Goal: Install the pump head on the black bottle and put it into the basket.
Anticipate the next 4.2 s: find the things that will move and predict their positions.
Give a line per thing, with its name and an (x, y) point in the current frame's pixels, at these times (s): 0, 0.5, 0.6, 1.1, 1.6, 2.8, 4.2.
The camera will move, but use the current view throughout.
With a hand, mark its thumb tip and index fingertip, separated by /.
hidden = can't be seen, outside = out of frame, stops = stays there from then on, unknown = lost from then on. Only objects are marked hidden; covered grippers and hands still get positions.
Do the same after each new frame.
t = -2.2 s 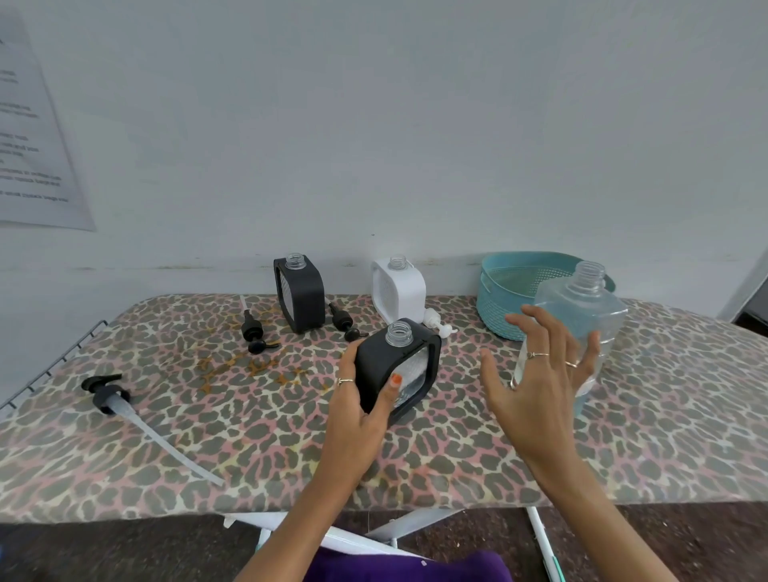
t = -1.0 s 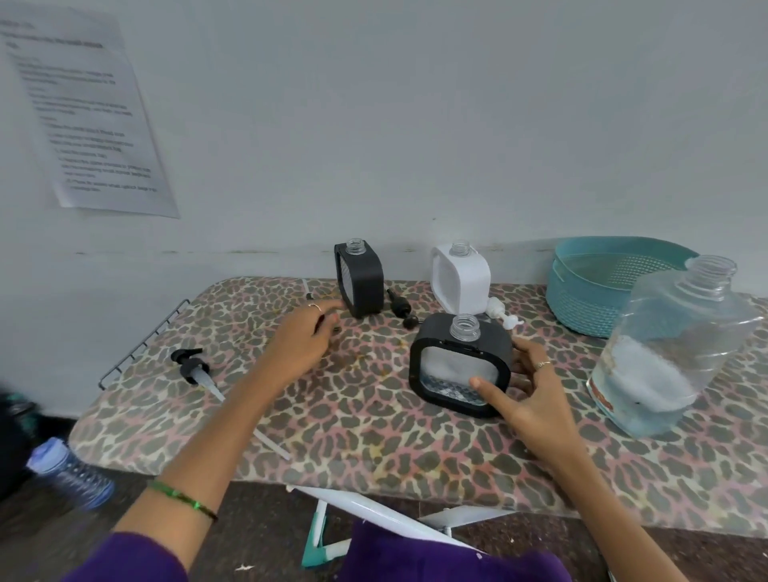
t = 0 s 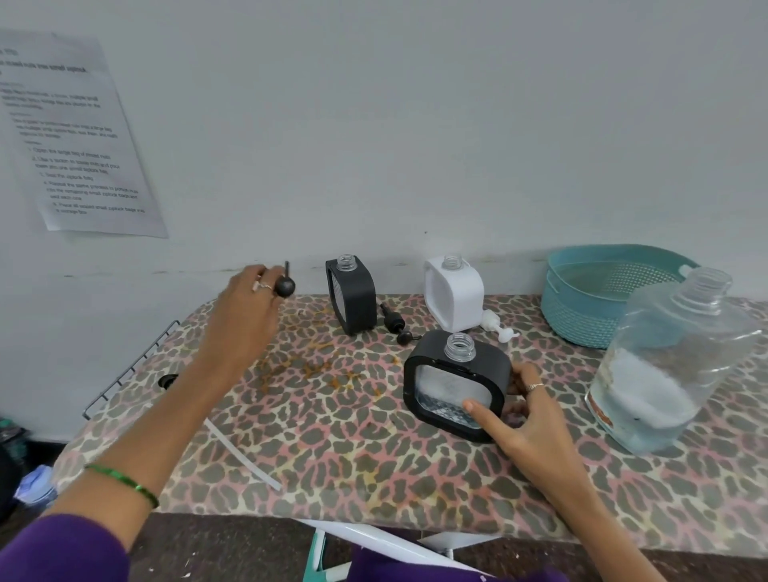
black pump head: (274, 286) (310, 197) (352, 209) (437, 256) (457, 275) (480, 334) (479, 338)
left hand: (274, 296)/(275, 268) (300, 183)/(314, 180) (341, 196)/(354, 190) (439, 250)/(438, 237) (459, 268)/(458, 263) (477, 342)/(468, 314) (478, 344)/(459, 325)

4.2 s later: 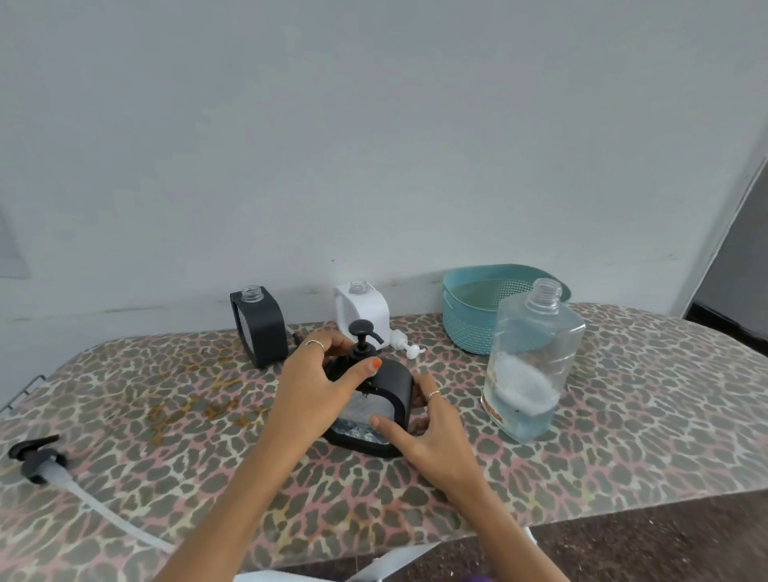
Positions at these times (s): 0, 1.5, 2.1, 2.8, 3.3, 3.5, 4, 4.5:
left hand: (377, 360)/(359, 345) (377, 357)/(355, 332) (369, 363)/(357, 337) (391, 357)/(353, 353) (387, 349)/(357, 342) (383, 353)/(364, 347) (383, 363)/(372, 369) (391, 357)/(375, 371)

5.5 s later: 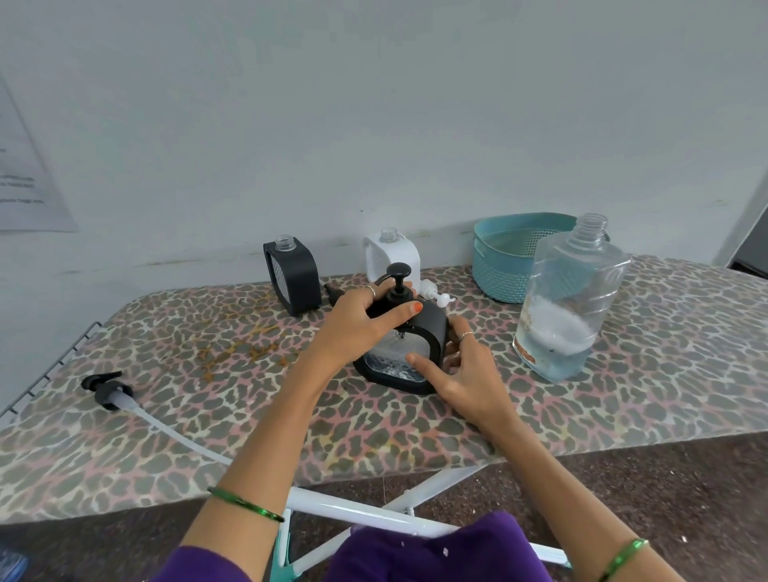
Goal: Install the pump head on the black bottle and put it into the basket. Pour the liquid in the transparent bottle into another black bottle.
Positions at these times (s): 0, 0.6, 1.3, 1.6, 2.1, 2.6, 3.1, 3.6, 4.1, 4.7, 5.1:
black square dispenser bottle: (401, 344) (404, 344) (435, 253) (529, 116) (570, 197) (563, 225) (559, 235) (567, 238) stops
black pump head: (398, 294) (401, 295) (444, 199) (555, 41) (584, 157) (567, 199) (570, 219) stops
large transparent bottle: (569, 300) (569, 300) (569, 300) (569, 300) (569, 300) (569, 300) (569, 300) (569, 300) (558, 300) (453, 320) (451, 321)
left hand: (418, 306)/(417, 293) (407, 304)/(359, 277) (414, 325)/(384, 323) (433, 386)/(394, 345) (435, 405)/(403, 357) (432, 398)/(402, 357) (433, 402)/(406, 358) (426, 395)/(403, 354) (437, 395)/(404, 355) (411, 398)/(389, 353) (321, 271)/(261, 244)
right hand: (405, 352)/(430, 315) (411, 345)/(426, 322) (453, 264)/(475, 246) (537, 119)/(579, 113) (580, 204)/(606, 204) (563, 231)/(589, 232) (568, 234)/(589, 221) (640, 223)/(615, 263) (528, 317)/(564, 277) (426, 343)/(457, 300) (419, 347)/(450, 318)

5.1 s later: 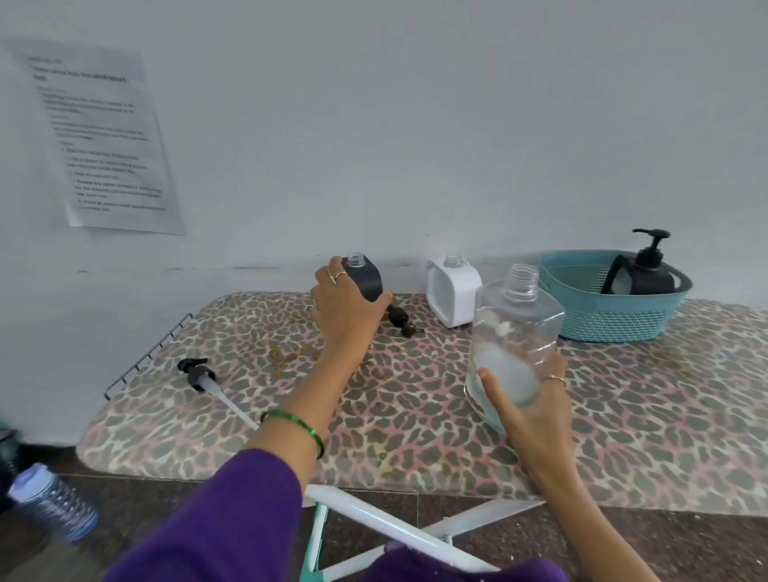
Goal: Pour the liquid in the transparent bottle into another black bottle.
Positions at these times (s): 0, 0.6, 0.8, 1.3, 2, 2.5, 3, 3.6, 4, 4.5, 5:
large transparent bottle: (512, 350) (511, 351) (511, 350) (515, 345) (499, 331) (503, 319) (497, 313) (491, 311) (493, 308) stops
black square dispenser bottle: (359, 286) (359, 287) (352, 275) (390, 356) (405, 372) (411, 374) stops
left hand: (388, 290)/(338, 260) (381, 282)/(355, 270) (378, 272)/(350, 253) (411, 374)/(369, 328) (417, 395)/(381, 346) (424, 399)/(370, 349) (421, 399)/(375, 354) stops
right hand: (479, 372)/(511, 348) (475, 371)/(526, 346) (475, 374)/(527, 344) (473, 374)/(525, 338) (469, 366)/(509, 315) (512, 368)/(512, 293) (508, 344)/(501, 279) (515, 339)/(492, 274) (518, 332)/(495, 271) (520, 334)/(493, 269) (519, 329)/(493, 264)

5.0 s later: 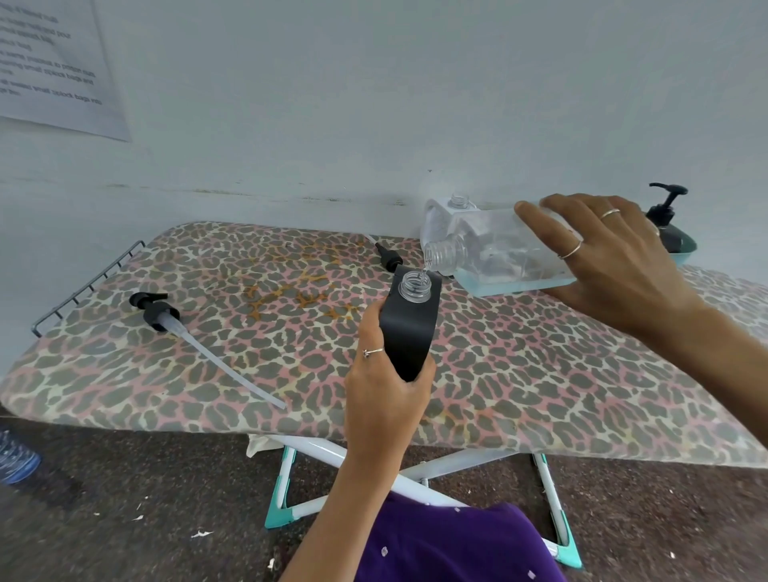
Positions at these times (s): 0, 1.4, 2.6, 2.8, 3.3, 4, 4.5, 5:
right hand: (538, 279)/(529, 201) (546, 271)/(533, 196) (549, 264)/(536, 192) (548, 264)/(535, 190) (555, 262)/(535, 191) (558, 259)/(536, 188) (555, 260)/(536, 189) (547, 258)/(537, 185)

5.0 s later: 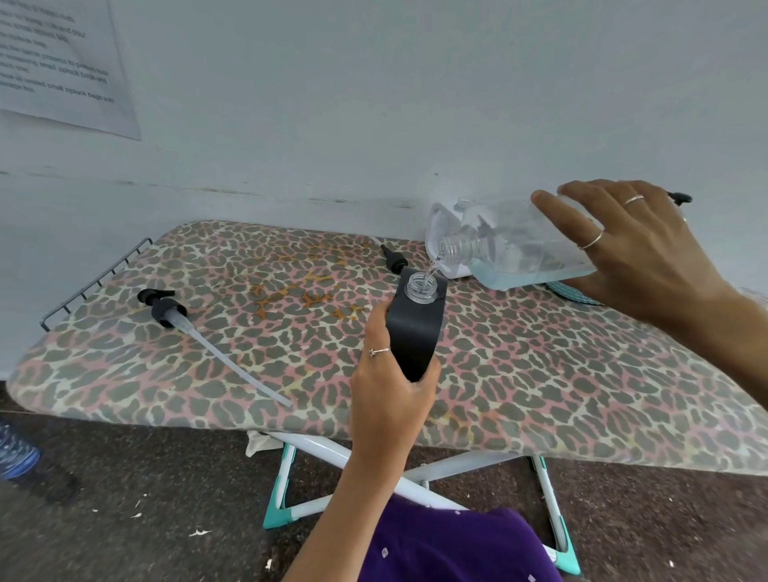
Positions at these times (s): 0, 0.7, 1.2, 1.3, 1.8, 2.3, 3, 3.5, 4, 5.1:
large transparent bottle: (523, 241) (523, 241) (522, 241) (522, 241) (520, 242) (518, 246) (516, 246) (513, 248) (512, 251) (501, 267)
left hand: (434, 350)/(390, 298) (435, 350)/(390, 298) (434, 348)/(389, 297) (438, 346)/(390, 296) (442, 342)/(388, 295) (441, 343)/(391, 295) (439, 343)/(391, 295) (440, 341)/(393, 295) (442, 340)/(389, 294) (433, 332)/(385, 288)
right hand: (553, 262)/(545, 190) (551, 253)/(545, 187) (551, 257)/(543, 188) (552, 255)/(543, 188) (550, 265)/(539, 191) (551, 267)/(538, 194) (544, 266)/(535, 194) (544, 268)/(533, 196) (546, 275)/(531, 200) (521, 301)/(522, 222)

